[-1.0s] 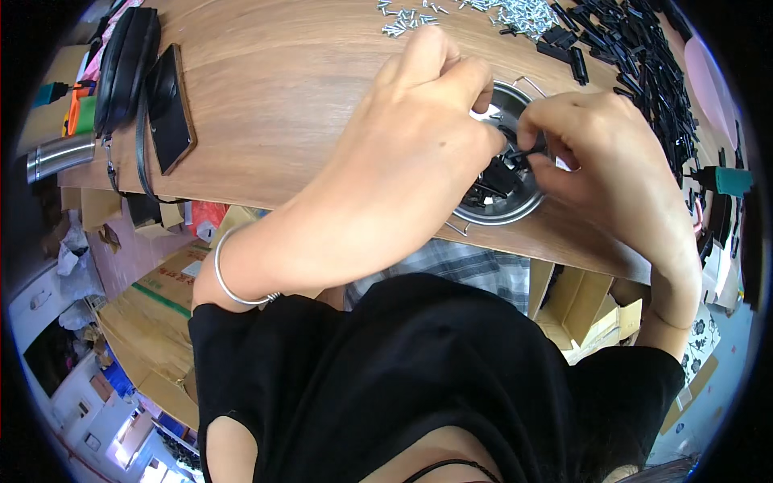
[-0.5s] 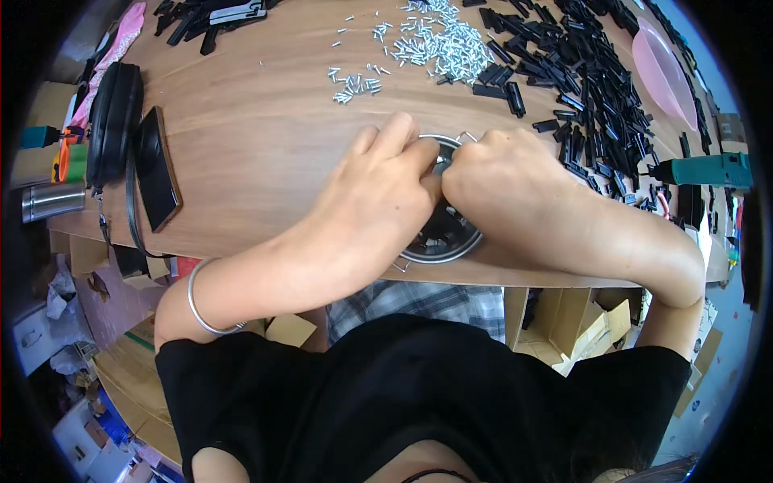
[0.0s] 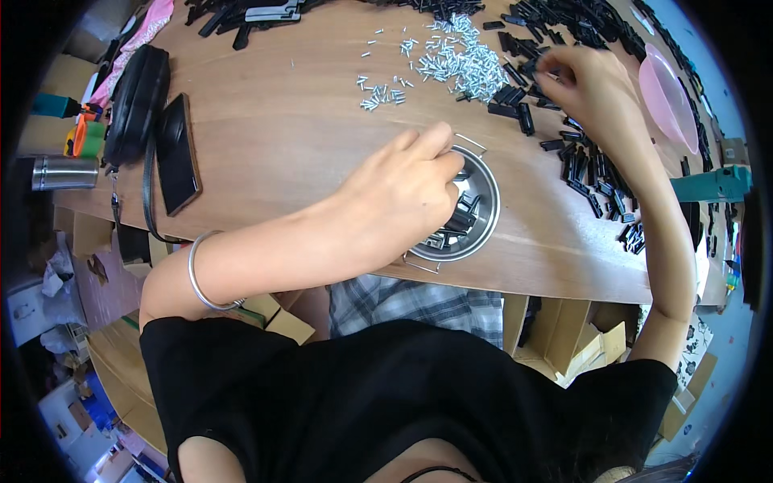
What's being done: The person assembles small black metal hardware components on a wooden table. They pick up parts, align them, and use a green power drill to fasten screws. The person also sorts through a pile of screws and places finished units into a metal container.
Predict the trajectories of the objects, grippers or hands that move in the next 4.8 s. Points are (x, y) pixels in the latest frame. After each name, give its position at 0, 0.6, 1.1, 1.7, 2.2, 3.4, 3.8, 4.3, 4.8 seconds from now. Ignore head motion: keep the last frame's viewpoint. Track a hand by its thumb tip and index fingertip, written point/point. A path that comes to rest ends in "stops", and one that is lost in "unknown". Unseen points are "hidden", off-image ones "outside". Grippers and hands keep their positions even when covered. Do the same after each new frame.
left hand: (423, 211)/(434, 193) (425, 160)/(423, 156) (367, 124)/(442, 159) (409, 181)/(417, 170) (411, 176)/(413, 157) (475, 1)/outside (351, 188)/(343, 154) (389, 238)/(388, 164) (363, 141)/(384, 142)
right hand: (546, 76)/(549, 64) (485, 210)/(477, 205) (459, 166)/(446, 146) (490, 172)/(484, 167) (467, 173)/(474, 174) (474, 186)/(465, 173) (447, 205)/(447, 193) (434, 196)/(438, 191) (451, 210)/(443, 195)

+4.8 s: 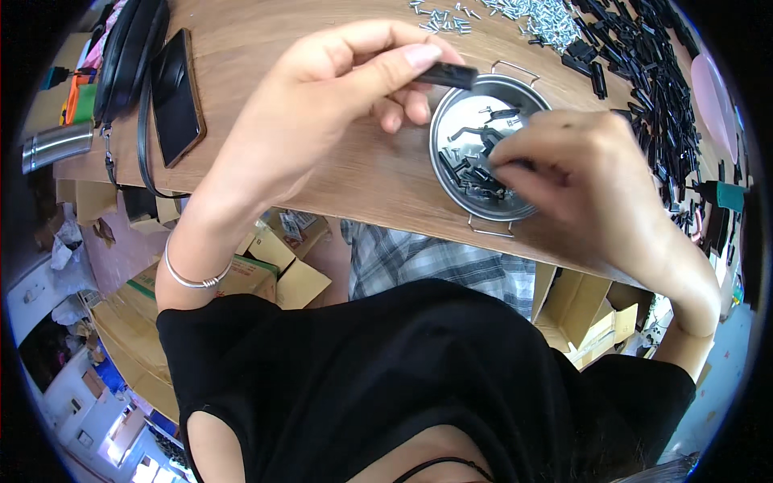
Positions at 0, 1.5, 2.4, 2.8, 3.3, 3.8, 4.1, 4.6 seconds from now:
black rectangular part: (442, 75) hidden hidden (380, 143) (395, 192) (411, 178) (450, 135) hidden
black rectangular part: hidden hidden (507, 103) (379, 107) (422, 170) (429, 145) (476, 104) hidden
black rectangular part: hidden hidden hidden hidden (510, 158) (518, 156) (508, 134) hidden
left hand: (430, 64)/(451, 72) (429, 176)/(433, 159) (498, 126)/(487, 110) (387, 70)/(377, 119) (410, 127)/(434, 172) (394, 92)/(482, 117) (430, 38)/(524, 74) outside
right hand: (521, 168)/(514, 149) (518, 179)/(516, 159) (557, 142)/(562, 108) (530, 170)/(539, 156) (541, 176)/(546, 166) (558, 186)/(546, 142) (665, 61)/(606, 26) (673, 81)/(611, 48)

